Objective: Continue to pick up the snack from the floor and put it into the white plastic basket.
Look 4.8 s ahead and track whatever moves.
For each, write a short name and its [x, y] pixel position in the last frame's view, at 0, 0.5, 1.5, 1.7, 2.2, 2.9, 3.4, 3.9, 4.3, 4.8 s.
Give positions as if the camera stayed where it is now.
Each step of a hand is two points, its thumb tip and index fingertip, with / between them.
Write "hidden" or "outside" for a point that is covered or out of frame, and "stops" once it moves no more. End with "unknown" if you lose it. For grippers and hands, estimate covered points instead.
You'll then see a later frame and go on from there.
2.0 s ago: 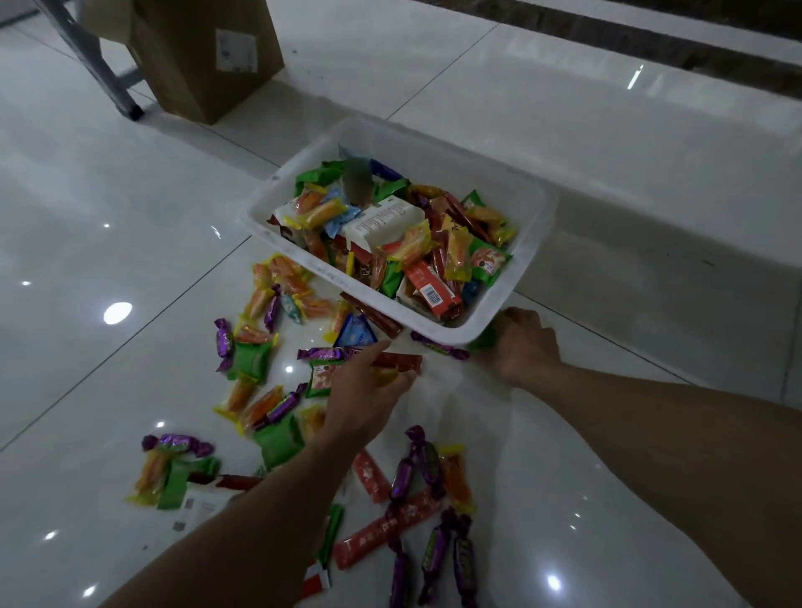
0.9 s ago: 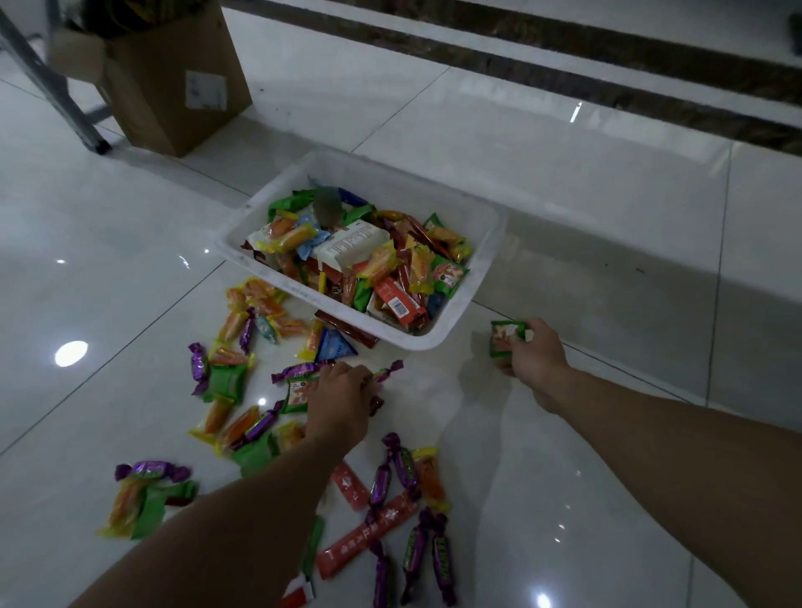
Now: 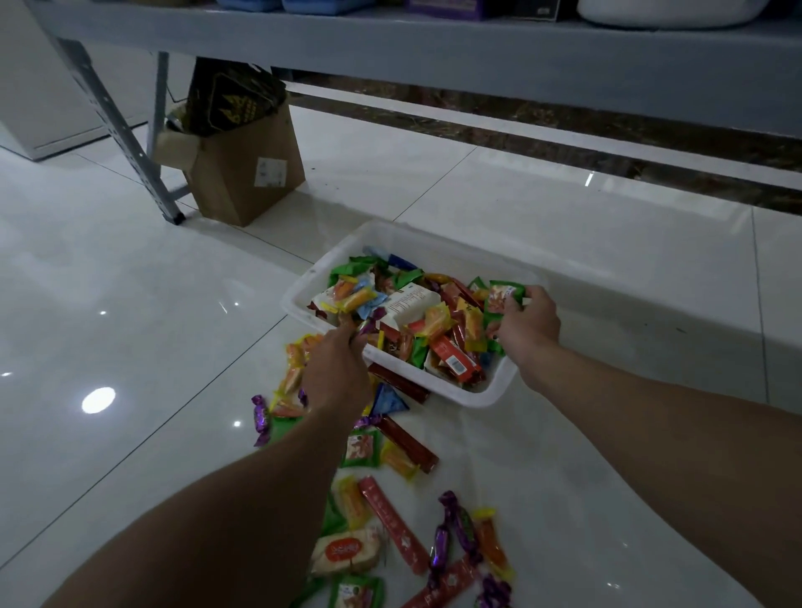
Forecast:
green snack packet with picture: [504, 296] [490, 281] [470, 290] [470, 290] [470, 290] [470, 290] [470, 290] [470, 290] [470, 290] hidden
purple wrapped candy: [371, 322] hidden hidden [419, 310] [419, 310] [419, 310] [419, 310] [419, 310] [419, 310] hidden
plain green snack packet: [283, 427] [283, 427] [283, 427] [283, 427] [283, 427] [303, 441] [313, 437] [302, 427] [286, 372] [346, 304]
green picture packet and purple candy: [361, 446] [361, 446] [361, 446] [361, 446] [361, 446] [350, 411] [368, 410] [359, 407] [363, 361] [427, 297]
left hand: [360, 328]/[362, 340] [427, 276]/[422, 292] [298, 316]/[289, 291] [269, 370]/[262, 344] [283, 434]/[283, 383] [290, 477]/[303, 407] [311, 457]/[306, 404] [297, 448]/[296, 410] [292, 394]/[284, 368] [364, 326]/[343, 291]
right hand: [514, 295]/[510, 294] [497, 278]/[497, 277] [347, 316]/[372, 282] [315, 386]/[340, 346] [362, 452]/[339, 407] [333, 418]/[347, 403] [346, 416]/[362, 396] [325, 417]/[353, 391] [329, 369]/[354, 343] [397, 302]/[425, 285]

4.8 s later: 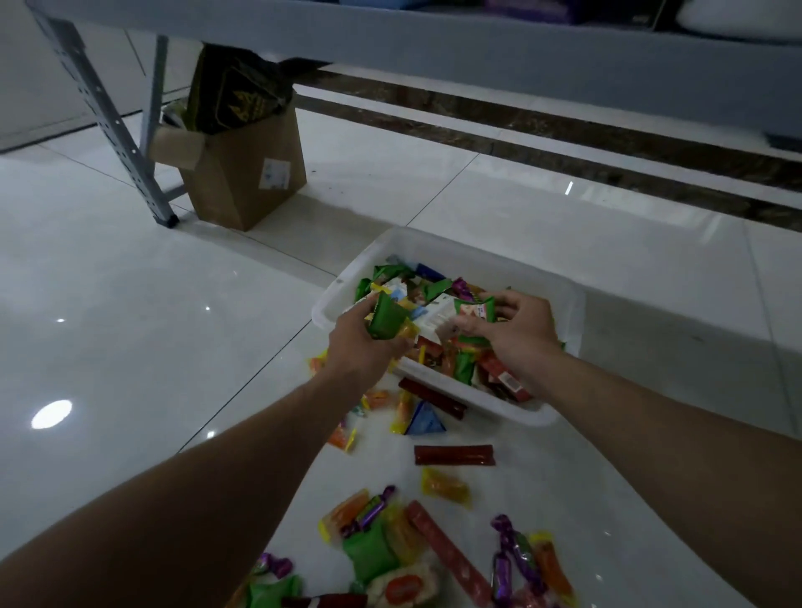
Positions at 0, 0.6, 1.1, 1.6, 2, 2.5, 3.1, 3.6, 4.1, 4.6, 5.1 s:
plain green snack packet: [387, 317] [445, 277] [437, 289] stops
green picture packet and purple candy: [474, 310] [519, 285] [498, 294] [498, 294] [498, 294] [498, 294] [498, 294] [498, 294] hidden hidden hidden
purple wrapped candy: [288, 446] [288, 446] [288, 446] [288, 446] [288, 446] [295, 433] [253, 462] [302, 424] [416, 342] [473, 279] [493, 305]
orange candy and purple candy: [341, 438] [341, 438] [341, 438] [341, 438] [341, 438] [341, 438] [329, 422] [354, 391] [485, 309] [529, 279] [533, 303]
left hand: [416, 342]/[388, 305] [464, 288]/[452, 269] [433, 294]/[417, 278] [298, 371]/[267, 346] [263, 394]/[239, 365] [298, 444]/[292, 413] [257, 463]/[248, 438] [301, 435]/[304, 402] [420, 351]/[421, 324] [480, 286]/[470, 267] [464, 296]/[450, 276]
right hand: [454, 317]/[478, 298] [516, 285]/[534, 274] [507, 287]/[515, 261] [355, 355]/[358, 319] [336, 386]/[339, 357] [345, 422]/[354, 384] [321, 437]/[327, 427] [341, 416]/[353, 405] [473, 327]/[482, 313] [520, 294]/[527, 283] [526, 298]/[520, 284]

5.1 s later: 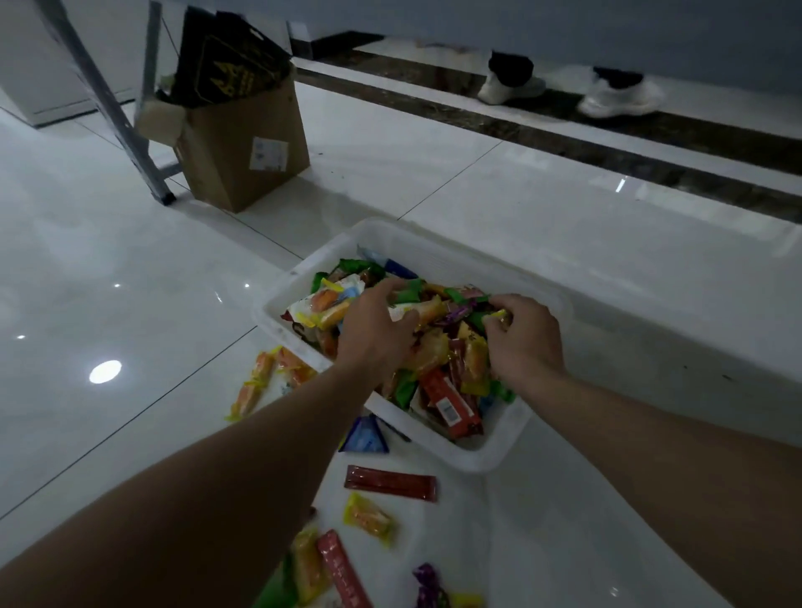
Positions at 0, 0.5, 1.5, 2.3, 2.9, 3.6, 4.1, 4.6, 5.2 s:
plain green packet and orange candy: outside outside outside [153, 583] [162, 557] [180, 555] [190, 507] [289, 366] [399, 286]
purple candy with green lettering: [135, 585] [135, 585] [135, 585] [187, 522] [212, 508] [242, 499] [257, 495] stops
orange candy and purple candy: [275, 530] [275, 530] [254, 529] [261, 524] [292, 521] [298, 541] [295, 463] [376, 334] [446, 268]
plain green packet and orange candy: [278, 585] [278, 585] [278, 585] [272, 568] [286, 595] stops
left hand: [412, 303]/[402, 278] [184, 429]/[172, 388] outside/[142, 528] [165, 587]/[160, 537] [165, 570]/[161, 536] [166, 575]/[168, 533] [182, 522]/[185, 490] [287, 370]/[271, 339] [384, 255]/[366, 239]
right hand: [489, 311]/[488, 294] [236, 414]/[274, 366] [242, 597]/[241, 518] [241, 585]/[259, 531] [277, 550]/[282, 523] [310, 555]/[308, 543] [278, 494]/[288, 492] [362, 349]/[372, 347] [442, 275]/[441, 283]

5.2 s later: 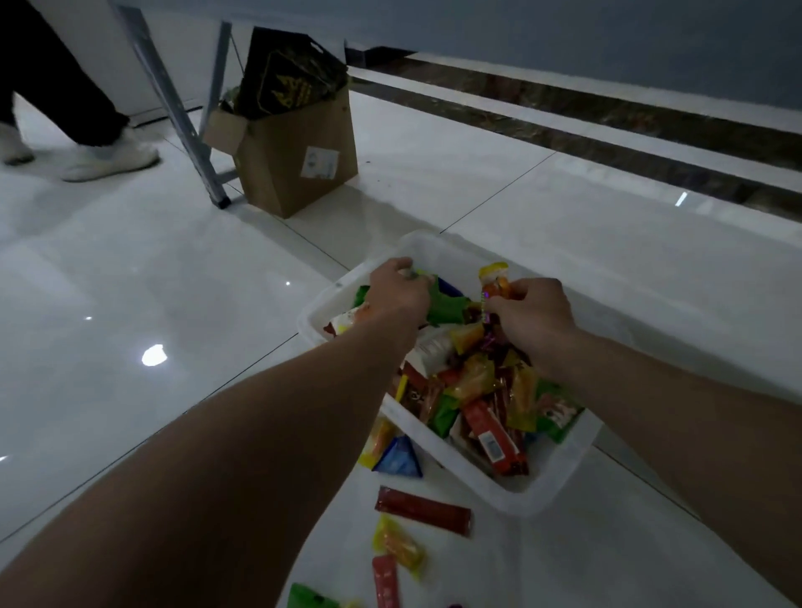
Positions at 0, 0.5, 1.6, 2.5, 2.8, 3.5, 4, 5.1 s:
purple candy with green lettering: [287, 501] [287, 501] [287, 501] [291, 490] [305, 459] [328, 368] [493, 291] [533, 320]
orange candy and purple candy: [494, 291] [479, 306] hidden hidden hidden hidden hidden hidden
white packet with dark red ends: outside outside outside outside outside [217, 528] [403, 348] [496, 303]
left hand: [429, 273]/[411, 255] [426, 290]/[412, 259] [126, 504]/[124, 457] [148, 578]/[154, 517] outside/[209, 546] [244, 505]/[202, 472] [423, 325]/[391, 300] [438, 311]/[418, 284]
right hand: [490, 299]/[488, 307] [480, 296]/[500, 273] [198, 538]/[226, 463] [239, 539]/[254, 530] [252, 517]/[272, 506] [294, 421]/[310, 419] [491, 317]/[497, 322] [527, 319]/[535, 318]

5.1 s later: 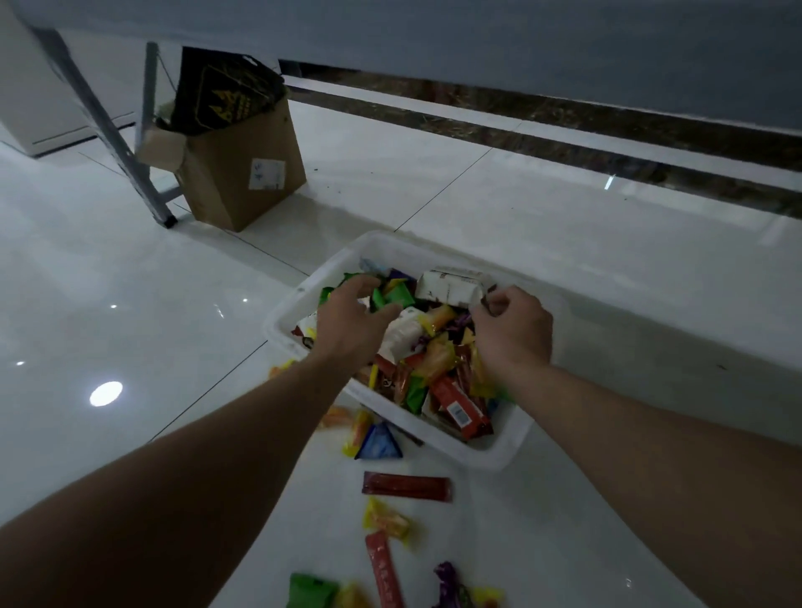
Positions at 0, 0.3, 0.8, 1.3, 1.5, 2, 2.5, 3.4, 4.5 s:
red stick packet and yellow candy: [383, 569] [383, 569] [383, 569] [383, 569] [372, 562] [400, 607] [383, 568] [382, 434] [488, 316]
plain green packet and orange candy: [311, 592] [311, 592] [311, 592] [311, 592] [311, 592] [355, 597] [338, 581] [312, 429] [426, 317]
left hand: [400, 299]/[379, 277] [306, 391]/[296, 366] [293, 517]/[285, 477] [308, 573]/[313, 506] [326, 588]/[339, 518] outside/[368, 563] [334, 582]/[339, 565] [322, 420]/[316, 403] [432, 293]/[419, 282]
right hand: [478, 297]/[485, 296] [374, 348]/[384, 346] [351, 533]/[369, 484] [373, 565]/[382, 510] [373, 540]/[379, 520] [400, 557]/[393, 547] [382, 584]/[394, 565] [385, 418]/[378, 419] [497, 307]/[493, 305]

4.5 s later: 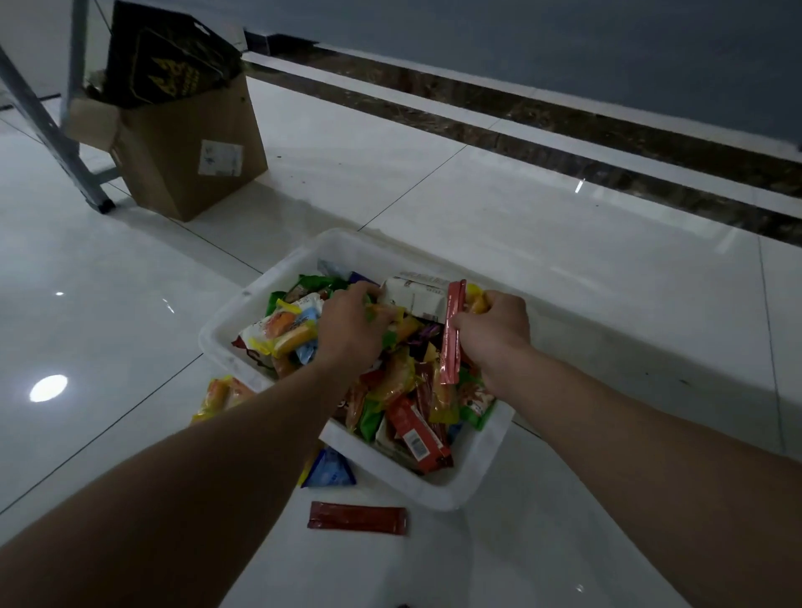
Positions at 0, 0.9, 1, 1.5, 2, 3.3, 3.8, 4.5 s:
red stick packet and yellow candy: [452, 331] [432, 324] stops
plain green packet and orange candy: [386, 328] [363, 335] [363, 335] [363, 335] [363, 335] [363, 335] [363, 335] hidden
plain green snack packet: outside outside outside outside outside [380, 363] [399, 336] [377, 364]
rice cracker packet with red oval logo: outside outside outside outside outside [305, 374] [344, 362] [316, 384]
left hand: [392, 304]/[379, 290] [180, 429]/[176, 393] [143, 474]/[139, 435] outside/[96, 560] outside/[181, 603] [316, 378]/[299, 364] [347, 365]/[323, 334] [147, 494]/[123, 447]
right hand: [462, 322]/[458, 319] [250, 422]/[287, 361] [203, 474]/[246, 401] outside outside/[297, 571] [381, 362]/[413, 341] [389, 340]/[417, 319] [202, 499]/[225, 429]

